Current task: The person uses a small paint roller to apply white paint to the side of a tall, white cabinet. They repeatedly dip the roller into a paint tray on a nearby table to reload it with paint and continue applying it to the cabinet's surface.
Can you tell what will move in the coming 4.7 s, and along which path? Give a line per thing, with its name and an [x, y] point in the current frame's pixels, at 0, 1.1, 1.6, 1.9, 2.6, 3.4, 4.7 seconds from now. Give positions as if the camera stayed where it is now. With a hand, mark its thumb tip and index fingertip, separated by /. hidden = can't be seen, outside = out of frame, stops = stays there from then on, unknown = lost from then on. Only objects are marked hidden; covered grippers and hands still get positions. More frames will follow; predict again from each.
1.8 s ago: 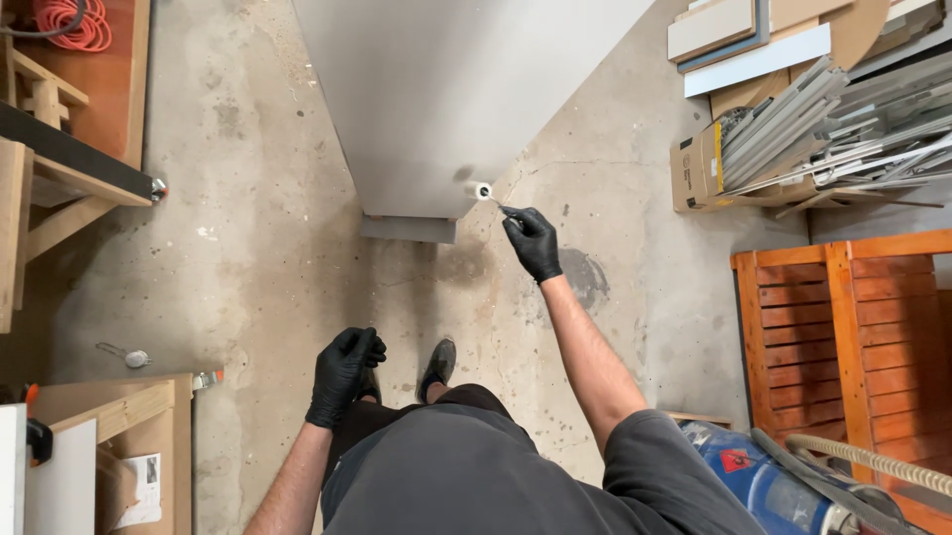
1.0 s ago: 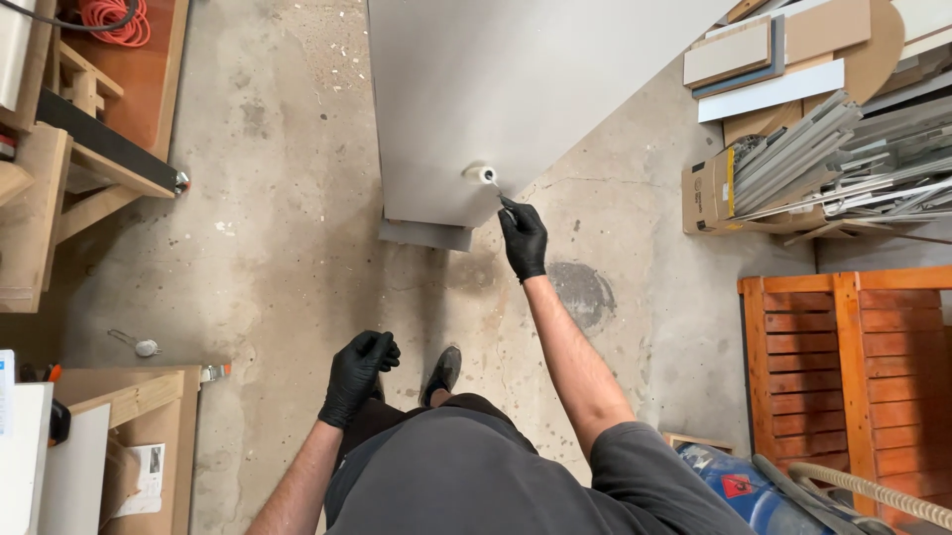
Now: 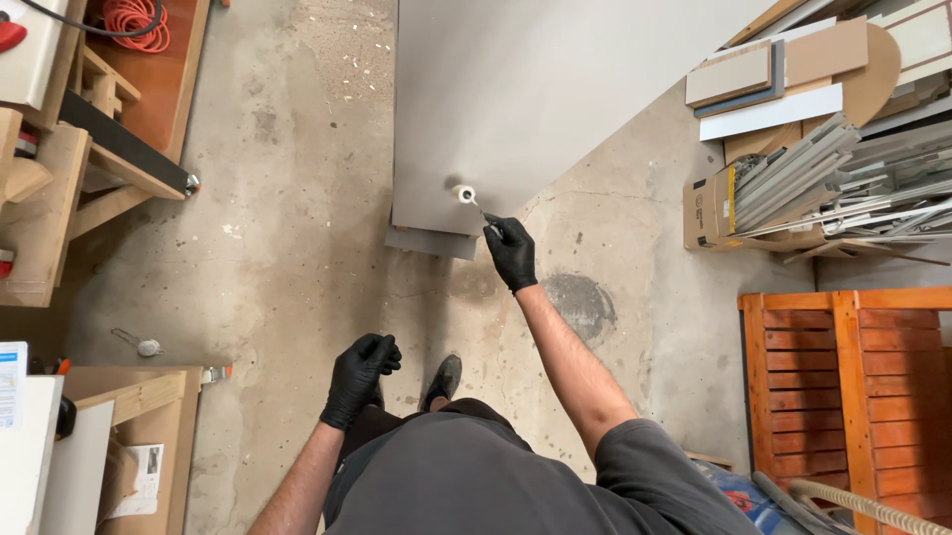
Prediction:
small white paint roller: [467, 196] [413, 174] [442, 186] [586, 186] [577, 144] [522, 136] [415, 141]
left hand: [394, 338]/[393, 351] [354, 335]/[356, 350] [367, 329]/[369, 343] [390, 322]/[390, 338] [415, 326]/[412, 340] [396, 332]/[395, 347] [269, 332]/[267, 344]
right hand: [484, 227]/[486, 215] [436, 209]/[437, 194] [461, 221]/[462, 208] [588, 227]/[594, 215] [601, 189]/[604, 174] [548, 184]/[548, 168] [407, 182]/[408, 173]

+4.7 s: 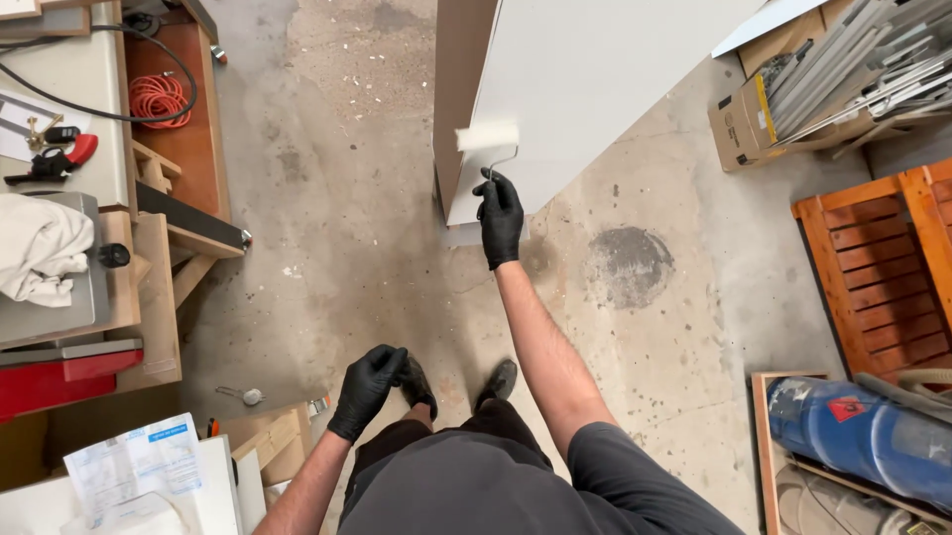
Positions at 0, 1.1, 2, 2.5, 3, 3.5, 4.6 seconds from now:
small white paint roller: [488, 140] [468, 159] [471, 170] [465, 185] [464, 209] [470, 190] [521, 181]
left hand: [404, 352]/[403, 363] [397, 358]/[397, 377] [393, 362]/[394, 380] [399, 365]/[399, 382] [397, 369]/[398, 388] [396, 365]/[397, 382] [422, 356]/[422, 374]
right hand: [489, 181]/[487, 171] [468, 199]/[465, 188] [470, 206]/[466, 195] [467, 215]/[463, 206] [461, 235]/[459, 228] [473, 218]/[471, 208] [517, 209]/[518, 199]

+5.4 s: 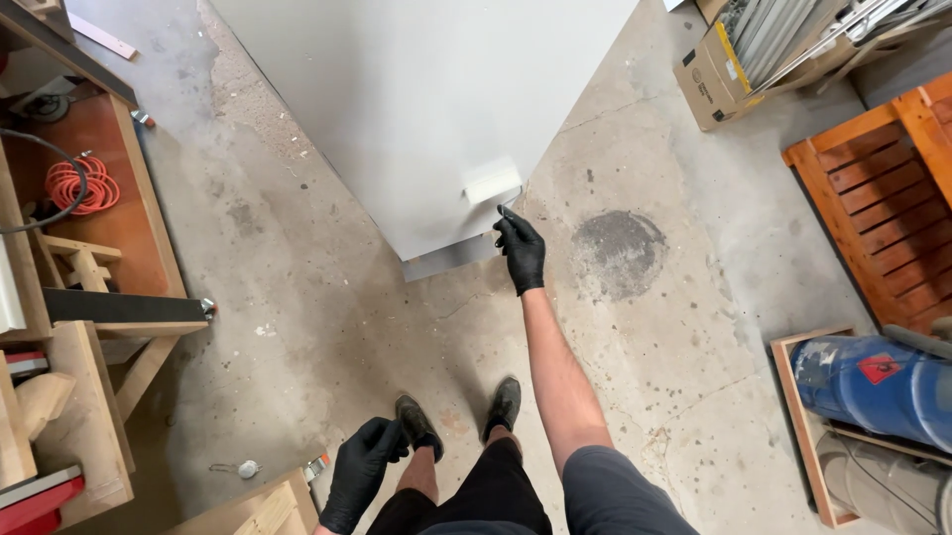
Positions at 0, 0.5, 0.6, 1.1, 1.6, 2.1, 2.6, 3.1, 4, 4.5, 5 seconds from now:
small white paint roller: [494, 186] [516, 170] [512, 182] [528, 176] [532, 159] [500, 182] [498, 159] [453, 172] [411, 193] [424, 282] [348, 457]
left hand: [399, 420]/[401, 443] [416, 414]/[418, 438] [419, 412]/[421, 435] [425, 416]/[428, 434] [434, 415]/[436, 427] [432, 414]/[435, 429] [432, 424]/[436, 447] [416, 442]/[419, 462] [386, 449]/[390, 467] [370, 479]/[374, 497] outside
right hand: [501, 223]/[500, 208] [522, 211]/[520, 195] [517, 218]/[515, 204] [531, 214]/[527, 199] [541, 200]/[538, 183] [501, 218]/[499, 202] [495, 209]/[493, 191] [466, 214]/[464, 198] [414, 235]/[414, 217] [439, 307]/[436, 300] [396, 467]/[389, 459]

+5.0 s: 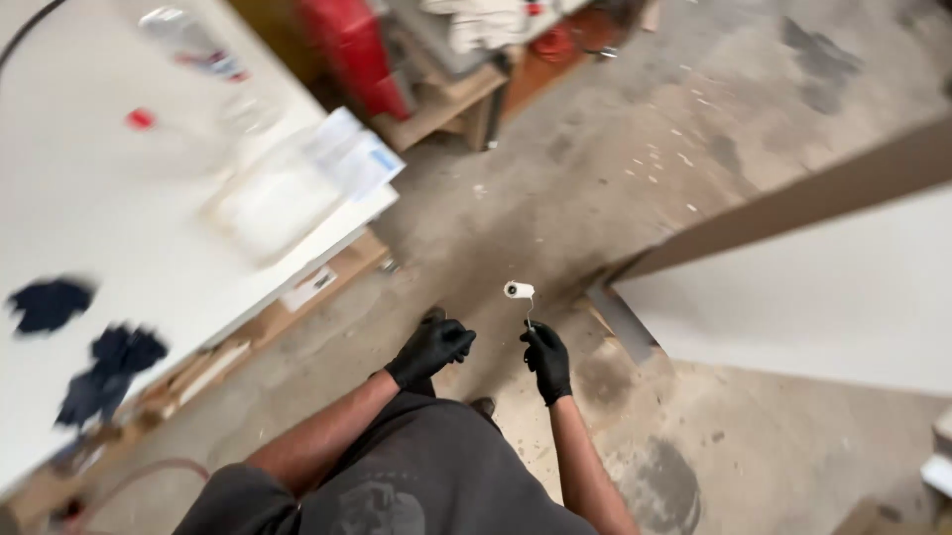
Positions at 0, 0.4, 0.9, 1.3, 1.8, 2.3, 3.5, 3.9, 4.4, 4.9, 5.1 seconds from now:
small white paint roller: [521, 294] [333, 231] [289, 241] [275, 224] [294, 200] [305, 187] [305, 197] [298, 202] [266, 226] [452, 276] [548, 362]
left hand: [471, 334]/[464, 347] [266, 313]/[270, 319] [260, 256]/[260, 262] [259, 256]/[262, 262] [256, 257]/[259, 263] [255, 255]/[258, 261] [254, 255]/[259, 263] [260, 256]/[265, 263] [256, 259]/[262, 266] [328, 267]/[332, 292] [410, 306]/[410, 326]
right hand: [527, 332]/[525, 325] [367, 255]/[368, 244] [306, 245]/[307, 245] [292, 222]/[292, 223] [298, 186]/[304, 183] [320, 178]/[327, 178] [315, 199]/[322, 201] [308, 202]/[315, 206] [283, 231]/[289, 229] [461, 320]/[459, 311] [546, 406]/[541, 394]

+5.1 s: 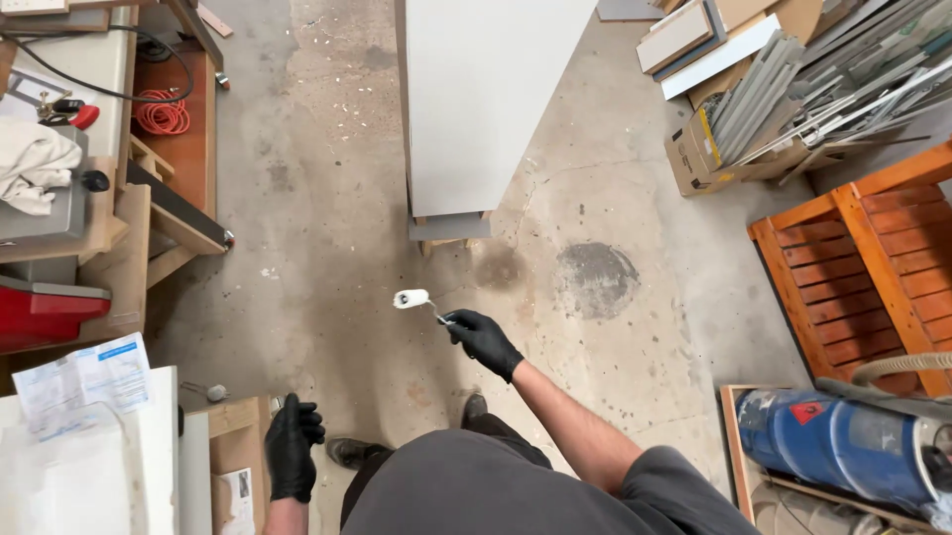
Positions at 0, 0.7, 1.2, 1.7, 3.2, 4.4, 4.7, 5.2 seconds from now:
small white paint roller: [414, 300] [383, 274] [184, 329] outside [279, 196] [132, 314] [68, 368] outside
small plastic bottle of white liquid: outside outside outside [5, 534] [151, 357] [261, 360] [227, 376] [157, 409]
red bottle cap: outside outside outside outside [111, 385] hidden hidden [93, 372]
left hand: [290, 397]/[312, 407] [227, 468]/[225, 468] outside [62, 518]/outside [206, 345]/[166, 336] [288, 354]/[245, 321] [262, 358]/[218, 328] [187, 404]/[152, 369]
right hand: [446, 323]/[437, 322] [419, 304]/[410, 303] [226, 371]/[226, 367] outside [283, 239]/[303, 246] [211, 317]/[217, 301] [162, 345]/[144, 316] [86, 390]/[37, 375]

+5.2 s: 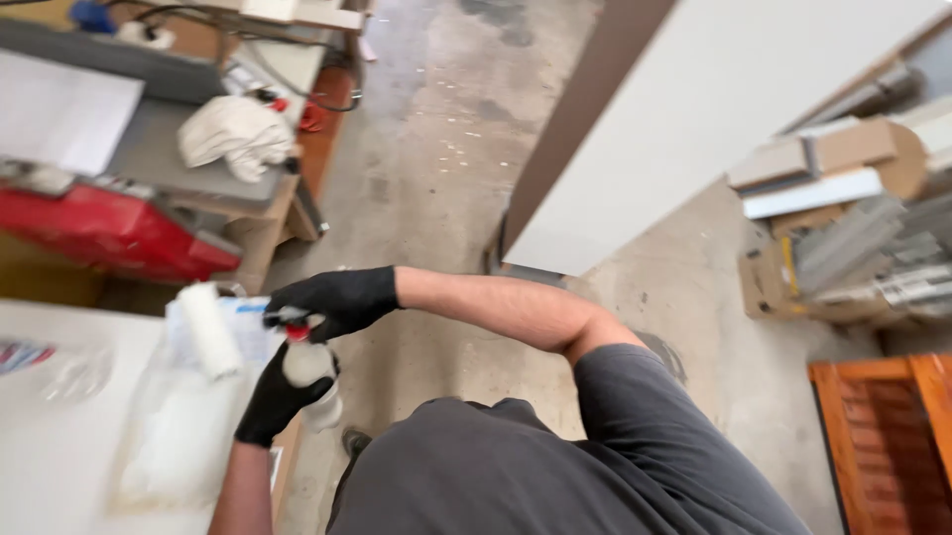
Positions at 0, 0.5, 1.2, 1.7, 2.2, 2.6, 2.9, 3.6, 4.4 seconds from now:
small white paint roller: [213, 328] [53, 394] [62, 402] [206, 337] [205, 335] [208, 334] [205, 335] [130, 356] [29, 447]
small plastic bottle of white liquid: [312, 374] [182, 449] [150, 531] [169, 515] [179, 506] [178, 502] [184, 499] [164, 465] [141, 475]
red bottle cap: [297, 330] [192, 395] [160, 418] [251, 377] [256, 375] [258, 374] [255, 375] [197, 400] [152, 424]
left hand: [335, 379]/[312, 338] [221, 454]/[185, 421] [181, 531]/[168, 494] [201, 499]/[177, 490] [215, 490]/[189, 484] [214, 488]/[188, 481] [219, 486]/[192, 481] [197, 468]/[157, 455] [174, 476]/[131, 457]
right hand: [298, 344]/[270, 321] [152, 423]/[161, 394] [127, 447]/[138, 419] [233, 390]/[243, 372] [234, 388]/[244, 370] [238, 387]/[248, 367] [235, 385]/[246, 365] [172, 411]/[185, 385] [107, 451]/[120, 418]

